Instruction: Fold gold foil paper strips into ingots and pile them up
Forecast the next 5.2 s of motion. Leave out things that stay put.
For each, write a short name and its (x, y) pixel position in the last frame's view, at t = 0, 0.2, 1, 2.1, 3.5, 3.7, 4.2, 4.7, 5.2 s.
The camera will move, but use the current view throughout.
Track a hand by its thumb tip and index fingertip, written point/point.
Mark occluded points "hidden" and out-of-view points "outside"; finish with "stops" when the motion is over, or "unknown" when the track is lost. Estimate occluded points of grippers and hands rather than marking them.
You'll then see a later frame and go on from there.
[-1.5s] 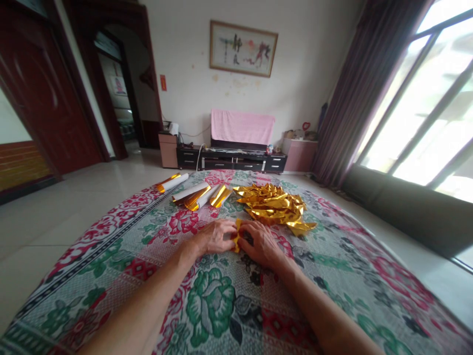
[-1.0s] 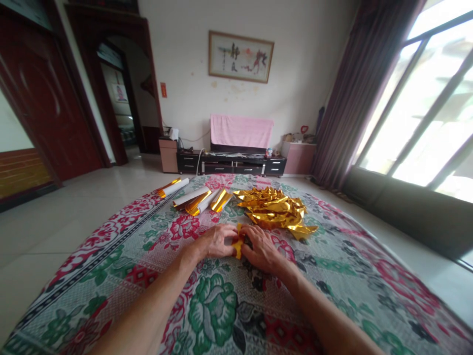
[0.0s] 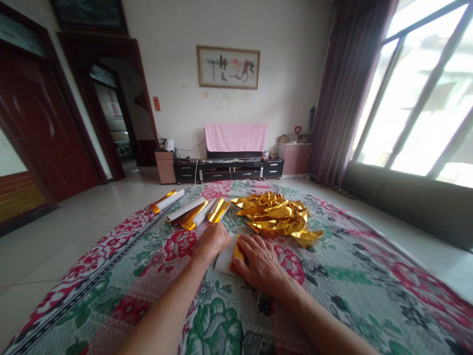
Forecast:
left hand: (227, 237)/(226, 238) (227, 237)/(227, 236) (228, 238)/(229, 233) (228, 238)/(233, 238) (232, 241)/(234, 246) stops
right hand: (237, 259)/(237, 249) (236, 261)/(236, 247) (238, 260)/(234, 259) (237, 269)/(236, 256) stops

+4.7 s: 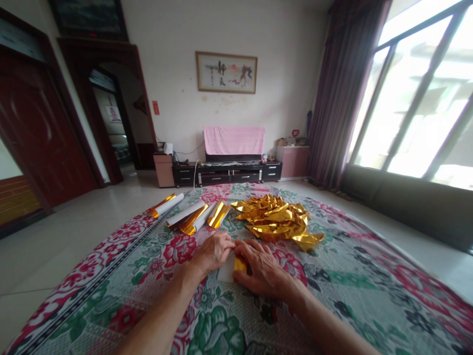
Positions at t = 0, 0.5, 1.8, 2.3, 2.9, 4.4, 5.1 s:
right hand: (239, 275)/(236, 258) (239, 274)/(236, 258) (238, 275)/(235, 254) (238, 276)/(234, 253) (239, 276)/(233, 250) (237, 275)/(233, 244) (236, 276)/(231, 248)

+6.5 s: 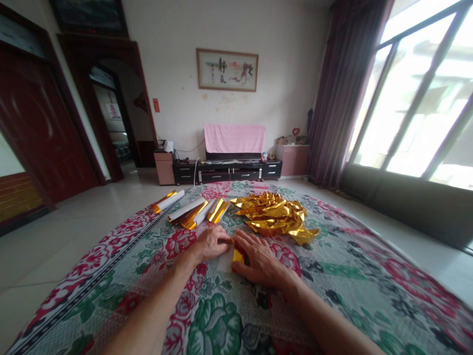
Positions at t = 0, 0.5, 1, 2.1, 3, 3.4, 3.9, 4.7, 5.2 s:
gold foil paper sheet with white back: (232, 254) (233, 254) (234, 248) (235, 244) stops
left hand: (227, 246)/(233, 243) (227, 245)/(232, 243) (226, 245)/(232, 246) (223, 254)/(230, 255) (230, 253)/(231, 253) stops
right hand: (235, 267)/(231, 241) (238, 276)/(230, 249) (239, 265)/(233, 253) (247, 250)/(240, 255) (244, 251)/(237, 253) (245, 252)/(238, 252) (245, 252)/(239, 256) (239, 258)/(240, 253) (239, 260)/(238, 253)

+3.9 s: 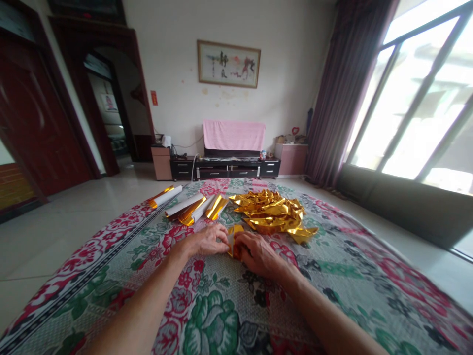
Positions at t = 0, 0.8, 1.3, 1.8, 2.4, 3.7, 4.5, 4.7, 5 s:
right hand: (243, 250)/(238, 253) (237, 255)/(238, 251) stops

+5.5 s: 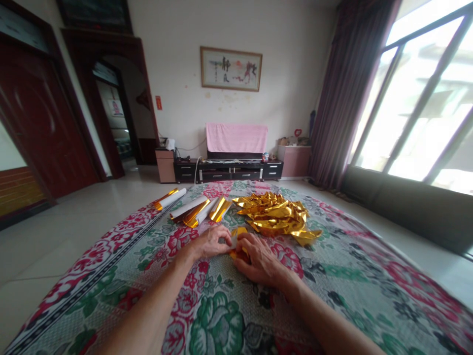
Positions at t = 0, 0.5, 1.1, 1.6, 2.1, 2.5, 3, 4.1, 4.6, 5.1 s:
left hand: (230, 249)/(231, 247) (231, 248)/(231, 247) (222, 239)/(225, 237) (226, 232)/(226, 234) (227, 224)/(229, 224) (217, 239)/(220, 238) (222, 250)/(229, 251) (224, 256)/(227, 258) stops
right hand: (237, 260)/(238, 254) (236, 257)/(234, 250) (235, 257)/(235, 253) (235, 256)/(234, 254) (238, 252)/(237, 251) (237, 254)/(236, 253) (235, 257)/(231, 260) (239, 263)/(231, 262) (236, 264)/(229, 267) (235, 264)/(231, 268)

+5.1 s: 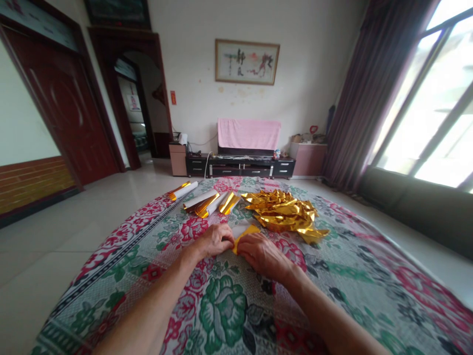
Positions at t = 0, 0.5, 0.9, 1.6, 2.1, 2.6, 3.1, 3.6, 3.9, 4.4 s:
right hand: (241, 252)/(237, 256) (239, 251)/(238, 256) (247, 248)/(239, 249) (255, 236)/(248, 232) (250, 238)/(244, 238) (250, 244)/(243, 247) (245, 244)/(245, 246) (241, 249)/(245, 247) (237, 253)/(244, 246) (259, 242)/(248, 238)

